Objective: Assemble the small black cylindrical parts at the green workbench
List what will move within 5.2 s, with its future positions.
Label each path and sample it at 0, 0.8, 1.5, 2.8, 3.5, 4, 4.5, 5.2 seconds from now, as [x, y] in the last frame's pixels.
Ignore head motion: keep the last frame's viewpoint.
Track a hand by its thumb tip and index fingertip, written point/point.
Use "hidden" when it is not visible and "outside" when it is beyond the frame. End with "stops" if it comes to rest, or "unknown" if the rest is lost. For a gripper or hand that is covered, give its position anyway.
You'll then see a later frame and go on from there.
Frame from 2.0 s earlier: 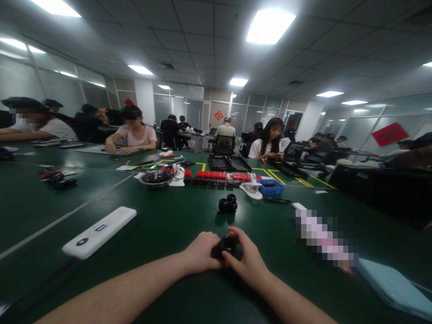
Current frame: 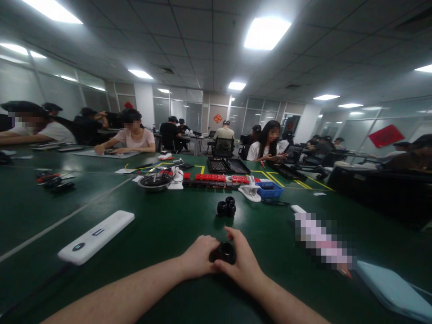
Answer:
right hand: [222, 261]/[225, 230] [226, 256]/[225, 228] [223, 261]/[224, 230] [225, 256]/[226, 230] stops

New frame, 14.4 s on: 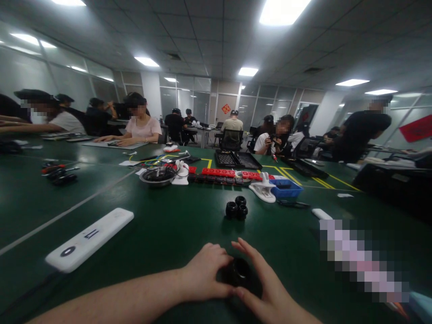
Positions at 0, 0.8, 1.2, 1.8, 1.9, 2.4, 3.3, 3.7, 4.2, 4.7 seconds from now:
black cylindrical base ring: [227, 274] [240, 279] [243, 282] [242, 286] [244, 284] [230, 271] stops
right hand: [242, 286]/[239, 243] [243, 286]/[237, 244] [242, 288]/[238, 243] [241, 288]/[244, 238] [240, 288]/[243, 239] [239, 291]/[236, 250] [239, 283]/[240, 252] [242, 287]/[239, 248] stops

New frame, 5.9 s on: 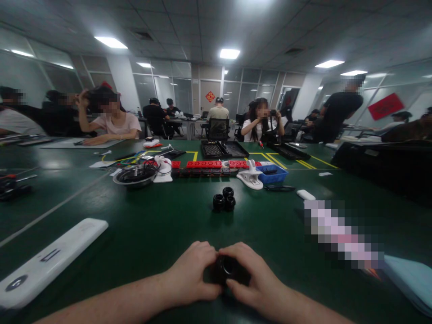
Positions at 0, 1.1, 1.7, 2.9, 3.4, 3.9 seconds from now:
black cylindrical part: [227, 267] [249, 245] [233, 280] [127, 225] stops
black cylindrical base ring: [215, 272] [133, 228] [126, 233] stops
left hand: [218, 290]/[218, 273] [142, 232]/[133, 230] [219, 280]/[218, 243] [134, 227]/[132, 216] [203, 273]/[203, 228] [262, 316]/[264, 273]
right hand: [230, 284]/[219, 257] [249, 250]/[243, 233] [240, 291]/[231, 265] [235, 268]/[227, 260] [244, 223]/[240, 216] [227, 186]/[226, 184]

